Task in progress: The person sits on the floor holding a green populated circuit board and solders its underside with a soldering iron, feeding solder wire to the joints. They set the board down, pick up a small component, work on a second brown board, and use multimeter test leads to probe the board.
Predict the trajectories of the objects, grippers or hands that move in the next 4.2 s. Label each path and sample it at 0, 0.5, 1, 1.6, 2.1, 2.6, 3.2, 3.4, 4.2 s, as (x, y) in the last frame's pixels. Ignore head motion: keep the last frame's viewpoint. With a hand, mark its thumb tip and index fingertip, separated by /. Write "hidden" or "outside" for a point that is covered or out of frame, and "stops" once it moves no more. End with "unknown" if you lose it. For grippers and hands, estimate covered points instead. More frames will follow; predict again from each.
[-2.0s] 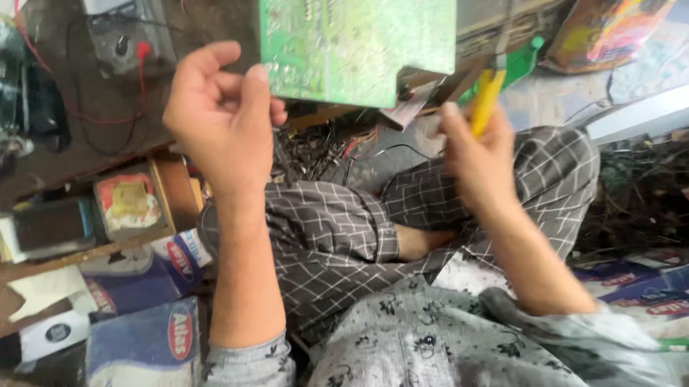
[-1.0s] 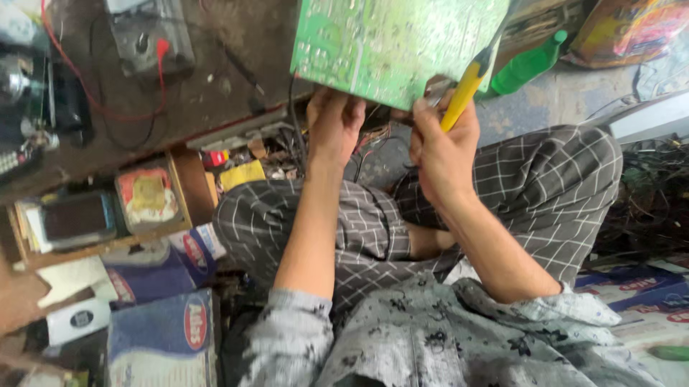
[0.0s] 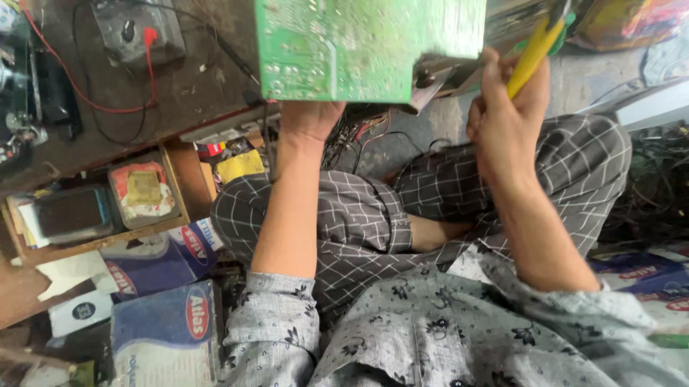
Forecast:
green circuit board: (366, 45) (382, 47) (392, 59) (397, 63) (394, 76) (395, 74) (396, 71) (397, 69) (403, 65)
yellow soldering iron: (544, 38) (490, 113) (461, 137) (453, 134) (474, 132) (461, 143) (457, 142) stops
left hand: (312, 55)/(325, 47) (324, 64)/(336, 52) (343, 90)/(346, 69) (348, 87)/(347, 71) (359, 99)/(362, 104) (355, 93)/(360, 84) (356, 90)/(358, 77) (359, 92)/(363, 73) (373, 93)/(372, 81)
right hand: (489, 61)/(505, 66) (492, 148)/(509, 116) (480, 164)/(490, 138) (469, 160)/(476, 134) (492, 153)/(499, 134) (478, 163)/(483, 141) (474, 162)/(478, 140) (474, 162)/(477, 141) (475, 164)/(472, 146)

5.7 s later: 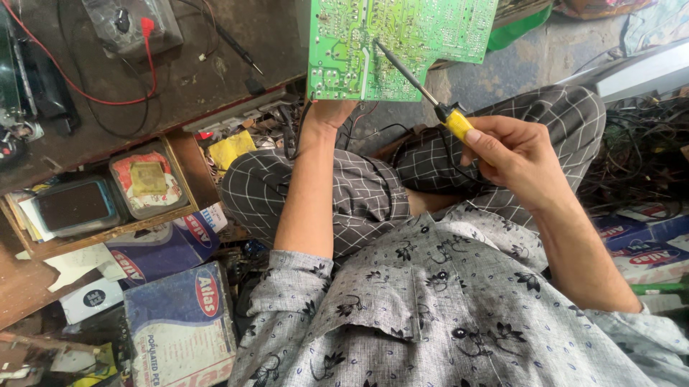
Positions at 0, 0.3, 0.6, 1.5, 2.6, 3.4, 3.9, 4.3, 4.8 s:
green circuit board: (396, 43) (396, 44) (396, 44) (377, 42) stops
yellow soldering iron: (452, 118) (452, 117) (453, 117) (603, 25) (444, 117) (441, 119) (441, 122) (442, 121) (583, 34)
left hand: (357, 65)/(357, 55) (368, 67)/(372, 66) (370, 69)/(373, 65) (330, 67)/(333, 53) (335, 69)/(332, 53) (335, 64)/(338, 52) (332, 74)/(331, 58) (331, 69)/(330, 55) (322, 70)/(315, 48)
right hand: (473, 131)/(459, 127) (474, 132)/(462, 127) (476, 133)/(464, 127) (608, 48)/(597, 44) (458, 142)/(467, 116) (454, 142)/(461, 116) (453, 147)/(458, 120) (453, 146)/(460, 119) (583, 58)/(587, 42)

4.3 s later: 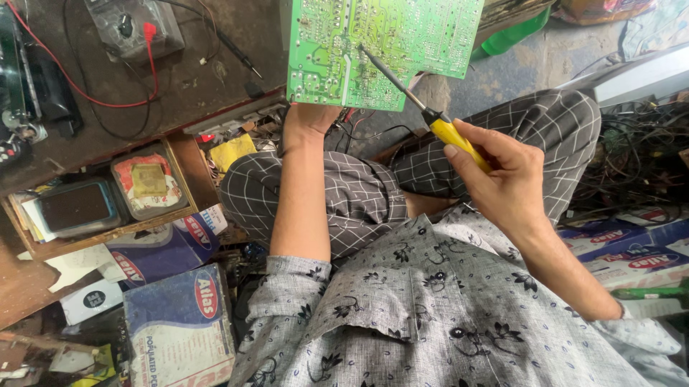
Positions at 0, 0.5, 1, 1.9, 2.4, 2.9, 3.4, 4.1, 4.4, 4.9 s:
yellow soldering iron: (438, 125) (576, 40) (521, 74) (438, 125) (437, 126) (437, 127) (442, 122) (636, 21) (584, 26) (445, 121)
left hand: (330, 74)/(330, 60) (322, 75)/(315, 53) (316, 67)/(319, 51) (331, 74)/(329, 60) (338, 72)/(339, 63) (323, 70)/(324, 51) (334, 68)/(338, 50) (327, 63)/(323, 40) (329, 66)/(330, 48) (340, 67)/(341, 54)
right hand: (450, 149)/(456, 123) (576, 63)/(580, 47) (532, 96)/(542, 74) (453, 147)/(458, 124) (452, 150)/(456, 126) (451, 151)/(453, 126) (456, 148)/(457, 123) (608, 48)/(620, 23) (587, 54)/(596, 33) (462, 144)/(465, 119)

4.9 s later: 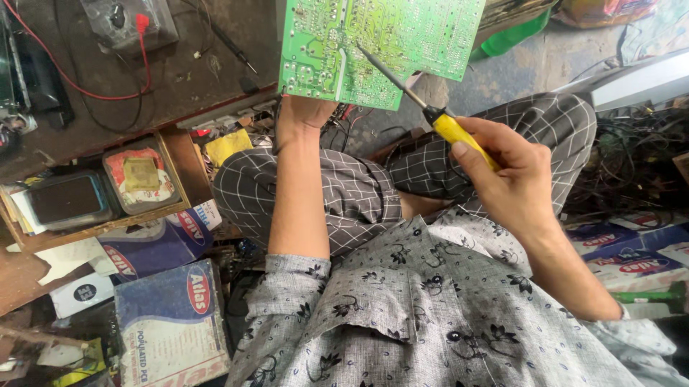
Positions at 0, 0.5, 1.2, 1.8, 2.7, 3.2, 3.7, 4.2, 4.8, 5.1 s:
yellow soldering iron: (441, 121) (438, 121) (436, 121) (435, 118) (440, 118) (439, 118) (438, 117) (450, 116) (572, 29) (466, 113)
left hand: (338, 64)/(340, 50) (343, 64)/(346, 61) (343, 62)/(346, 52) (324, 50)/(337, 42) (326, 49)/(336, 40) (331, 52)/(343, 45) (330, 51)/(341, 42) (334, 58)/(342, 46) (332, 64)/(331, 48) (334, 60)/(320, 42)
right hand: (458, 145)/(462, 120) (452, 146)/(456, 121) (452, 147)/(453, 121) (450, 143)/(452, 119) (456, 142)/(458, 118) (454, 143)/(457, 119) (454, 144)/(456, 120) (468, 140)/(472, 115) (580, 58)/(583, 41) (486, 139)/(488, 112)

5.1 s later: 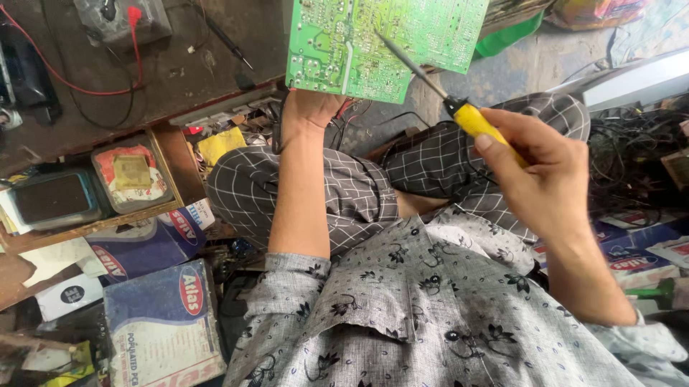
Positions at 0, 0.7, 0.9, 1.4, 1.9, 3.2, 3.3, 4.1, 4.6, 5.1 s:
green circuit board: (383, 45) (383, 46) (383, 46) (382, 47) (379, 47) (378, 47) (378, 46) (373, 41) (378, 32) outside
yellow soldering iron: (463, 112) (449, 114) (449, 113) (450, 110) (450, 107) (450, 105) (450, 105) (592, 23) (522, 53) (539, 15)
left hand: (330, 58)/(315, 39) (326, 53)/(340, 48) (321, 52)/(331, 45) (327, 52)/(337, 44) (322, 58)/(321, 41) (330, 51)/(335, 40) (333, 50)/(341, 40) (316, 33)/(328, 26) (306, 41)/(306, 30) (335, 47)/(337, 36)
right hand: (483, 137)/(485, 111) (465, 139)/(468, 114) (468, 139)/(469, 112) (468, 135)/(470, 107) (469, 133)/(472, 104) (469, 129)/(472, 102) (469, 128)/(470, 102) (586, 52)/(603, 28) (485, 79)/(501, 85) (491, 34)/(513, 31)

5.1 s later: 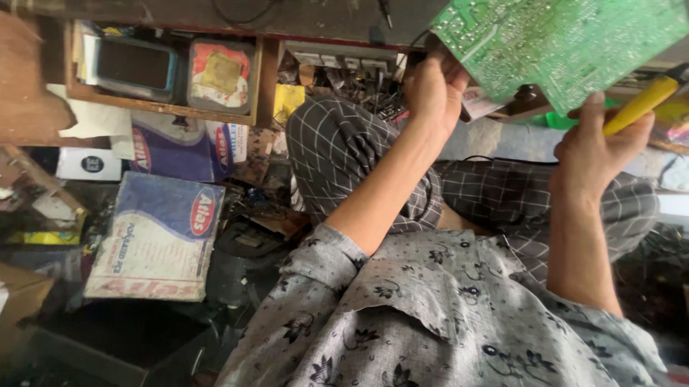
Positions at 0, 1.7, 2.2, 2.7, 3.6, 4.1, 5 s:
green circuit board: (560, 43) (566, 18) (566, 18) hidden hidden hidden hidden
yellow soldering iron: (646, 101) hidden hidden hidden (675, 235) (657, 247) (602, 230)
wooden drawer of tools and wires: (527, 102) (527, 102) (527, 102) (527, 102) (524, 121) (526, 127) (526, 127)
right hand: (592, 99)/(613, 106) (671, 72)/(654, 70) unknown

